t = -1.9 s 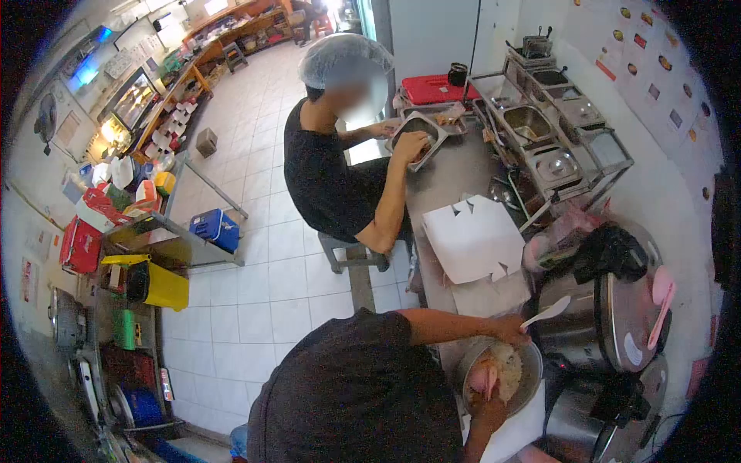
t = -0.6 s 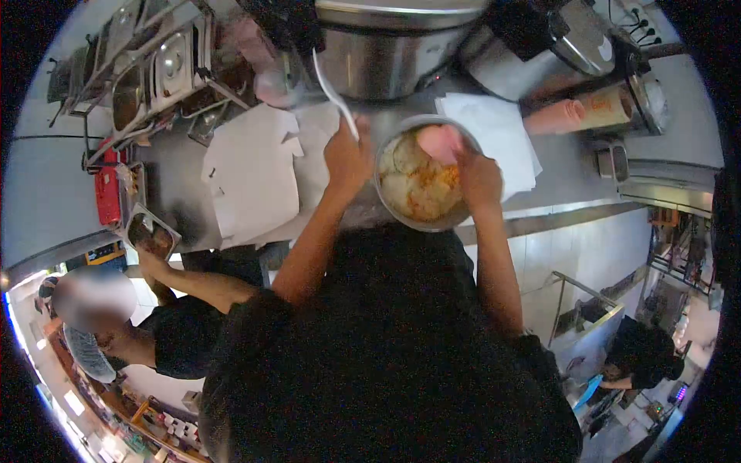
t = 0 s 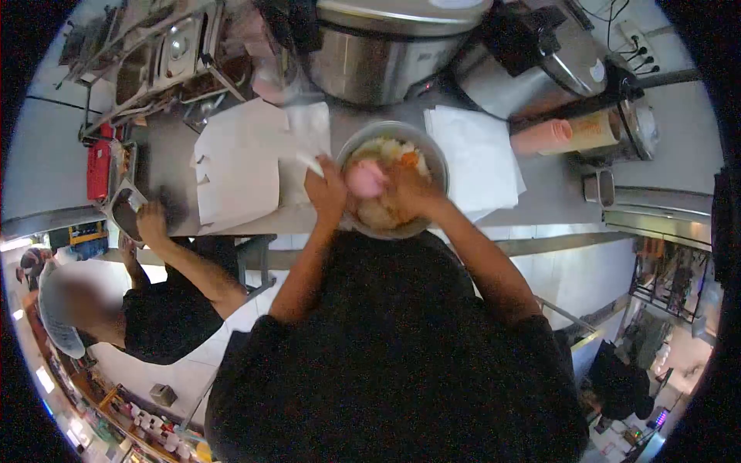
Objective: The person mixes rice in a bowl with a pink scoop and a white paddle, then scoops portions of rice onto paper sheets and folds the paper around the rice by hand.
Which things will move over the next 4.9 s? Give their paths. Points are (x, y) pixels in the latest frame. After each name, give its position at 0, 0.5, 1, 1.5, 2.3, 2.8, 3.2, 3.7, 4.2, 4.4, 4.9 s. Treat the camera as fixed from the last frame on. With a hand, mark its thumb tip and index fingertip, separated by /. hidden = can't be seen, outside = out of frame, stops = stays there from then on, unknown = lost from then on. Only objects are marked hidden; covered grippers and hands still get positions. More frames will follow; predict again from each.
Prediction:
metal bowl of rice: (391, 179) (415, 175) (411, 184) (413, 179) (415, 172) (415, 172) (409, 171) (408, 171) (407, 174) (420, 180) (418, 176)
pink rice scoop: (369, 178) (412, 148) (394, 181) (400, 159) (428, 168) (430, 195) (437, 149) (432, 186) (410, 151) (402, 175) (397, 160)
white rice paddle: (301, 156) (297, 171) (345, 113) (325, 128) (330, 145) (316, 165) (314, 169) (332, 94) (303, 172) (298, 140) (335, 100)
left hand: (325, 155)/(331, 164) (337, 184)/(339, 187) (376, 144)/(362, 156) (369, 154)/(356, 172) (366, 153)/(357, 168) (367, 172)/(362, 179) (358, 187)/(351, 188) (372, 128)/(363, 142) (343, 189)/(338, 201) (344, 150)/(335, 150) (378, 130)/(363, 153)
right hand: (387, 186)/(377, 169) (421, 165)/(425, 135) (408, 197)/(399, 175) (419, 170)/(414, 150) (447, 181)/(444, 175) (445, 208)/(441, 182) (437, 167)/(439, 140) (435, 201)/(433, 175) (420, 167)/(423, 166) (409, 188)/(414, 165) (404, 178)/(401, 151)

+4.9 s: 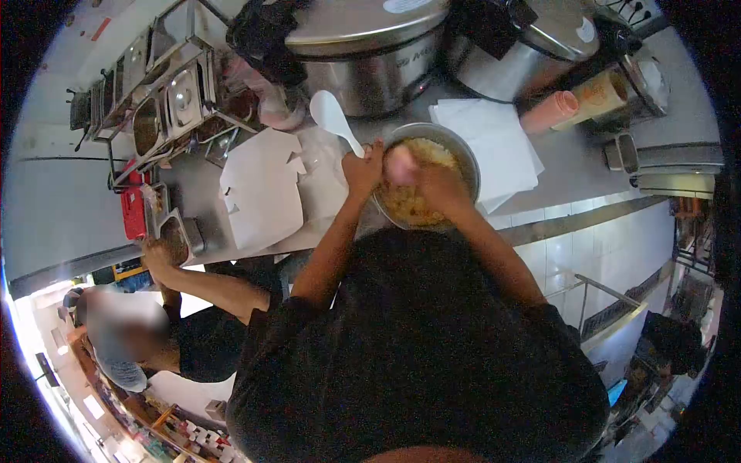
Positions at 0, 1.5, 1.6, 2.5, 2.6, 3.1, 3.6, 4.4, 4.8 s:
metal bowl of rice: (425, 177) (410, 174) (410, 173) (411, 173) (408, 172) (410, 170) (410, 178) stops
pink rice scoop: (403, 166) (408, 148) (407, 148) (407, 171) (422, 142) (407, 197) (412, 195) (392, 162) (429, 187)
white rice paddle: (333, 120) (319, 164) (318, 162) (324, 162) (320, 163) (305, 168) (318, 145) (320, 162) (329, 179)
left hand: (379, 140)/(370, 164) (359, 170)/(353, 178) (358, 168)/(351, 174) (362, 173)/(356, 183) (361, 176)/(354, 186) (338, 164)/(340, 171) (364, 165)/(356, 183) (359, 178)/(357, 189) (360, 182)/(360, 183)
right hand: (412, 181)/(405, 156) (428, 158)/(431, 143) (425, 155)/(426, 145) (429, 176)/(441, 173) (440, 150)/(446, 140) (425, 198)/(418, 173) (425, 197)/(414, 177) (406, 175)/(402, 158) (448, 195)/(440, 178)

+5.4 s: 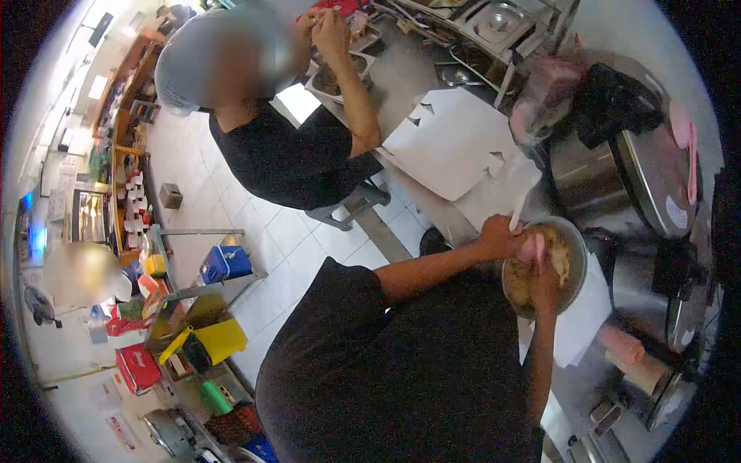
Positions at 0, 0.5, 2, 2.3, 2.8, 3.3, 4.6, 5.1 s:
metal bowl of rice: (545, 267) (543, 270) (547, 271) (555, 274) (552, 282) (552, 268) (555, 282) (556, 280)
pink rice scoop: (534, 249) (535, 274) (563, 282) (538, 262) (533, 293) (528, 268) (557, 260) (537, 306)
white rice paddle: (522, 196) (497, 197) (491, 201) (529, 189) (528, 195) (505, 194) (523, 198) (514, 200)
left hand: (527, 230)/(513, 232) (508, 241)/(496, 243) (505, 242)/(497, 244) (531, 238)/(526, 229) (527, 248)/(518, 243) (524, 238)/(512, 233) (532, 245)/(517, 248) (533, 243)/(518, 248)
right hand: (532, 264)/(540, 247) (539, 291)/(543, 288) (569, 290)/(575, 275) (536, 277)/(547, 254) (540, 295)/(544, 282) (528, 282)/(536, 264) (549, 275)/(552, 274) (539, 315)/(542, 315)

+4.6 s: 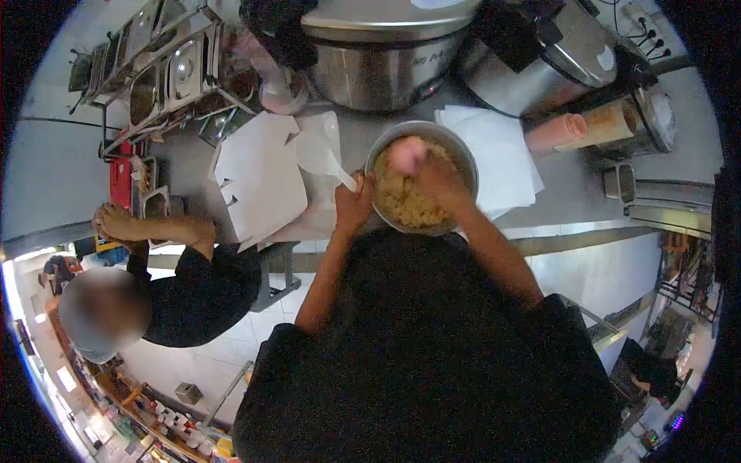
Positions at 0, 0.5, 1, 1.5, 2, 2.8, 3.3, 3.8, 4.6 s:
metal bowl of rice: (421, 177) (418, 177) (425, 176) (419, 176) (400, 174) (404, 182) (407, 185) (404, 187) (390, 185)
pink rice scoop: (409, 156) (433, 210) (413, 165) (417, 205) (387, 170) (431, 180) (425, 198) (430, 214) (407, 205)
white rice paddle: (323, 157) (315, 170) (331, 149) (333, 150) (320, 141) (313, 153) (318, 155) (322, 158) (322, 148)
left hand: (371, 176)/(363, 192) (368, 176)/(360, 194) (374, 172)/(366, 188) (373, 175)/(364, 188) (357, 171)/(348, 181) (358, 179)/(358, 177) (360, 183)/(351, 193) (361, 184)/(347, 195) (352, 180)/(346, 188)
right hand: (415, 175)/(420, 168) (440, 214)/(447, 207) (418, 179)/(422, 161) (415, 208)/(430, 202) (379, 180)/(394, 175) (425, 183)/(442, 183) (410, 207)/(423, 203) (422, 214)/(429, 201) (370, 209)/(373, 190)

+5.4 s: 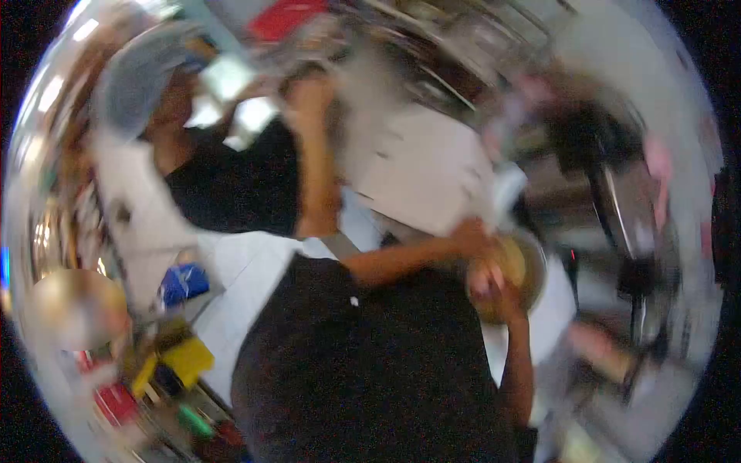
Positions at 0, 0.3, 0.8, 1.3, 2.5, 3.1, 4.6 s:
metal bowl of rice: (507, 275) (503, 281) (506, 278) (503, 274) (503, 262) stops
pink rice scoop: (487, 279) (488, 304) (505, 264) (483, 275) (502, 259) stops
white rice paddle: (505, 197) (485, 191) (502, 194) (484, 188) (464, 201) (459, 197) (464, 193)
stack of white paper sheets: (548, 307) (548, 307) (548, 307) (548, 307) (543, 319) (546, 320) (523, 332)
left hand: (492, 239)/(475, 231) (493, 244)/(478, 243) (499, 241)/(485, 239) (496, 233)/(481, 235) (491, 237)/(474, 243) (486, 232)/(469, 241) (479, 242)/(466, 243)
right hand: (489, 278)/(491, 281) (494, 303)/(505, 305) (522, 265)/(522, 270) (497, 279)/(510, 277) (510, 336)/(535, 320) (538, 321)/(560, 322) (534, 351)/(545, 345)

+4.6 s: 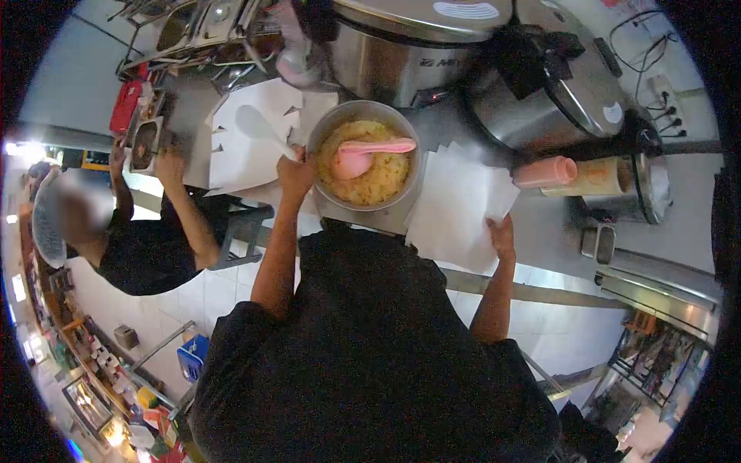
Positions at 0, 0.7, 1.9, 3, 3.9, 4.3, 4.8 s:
pink rice scoop: (364, 155) (356, 157) (384, 157) (374, 162) (375, 161) (367, 176) (371, 167)
white rice paddle: (262, 128) (268, 132) (320, 137) (372, 148) (382, 197) (404, 168) (366, 181)
stack of white paper sheets: (461, 208) (455, 187) stops
left hand: (312, 154)/(300, 165) (314, 152)/(307, 157) (333, 168)/(331, 167) (255, 107)/(253, 107) (376, 193)/(387, 192) (363, 201)/(370, 206) (363, 204)/(364, 194)
right hand: (488, 221)/(499, 207) (376, 153)/(379, 145) (389, 171)/(386, 176) (379, 172)/(395, 153) (387, 228)/(398, 195) (432, 188)/(429, 189) (396, 181)/(406, 193)

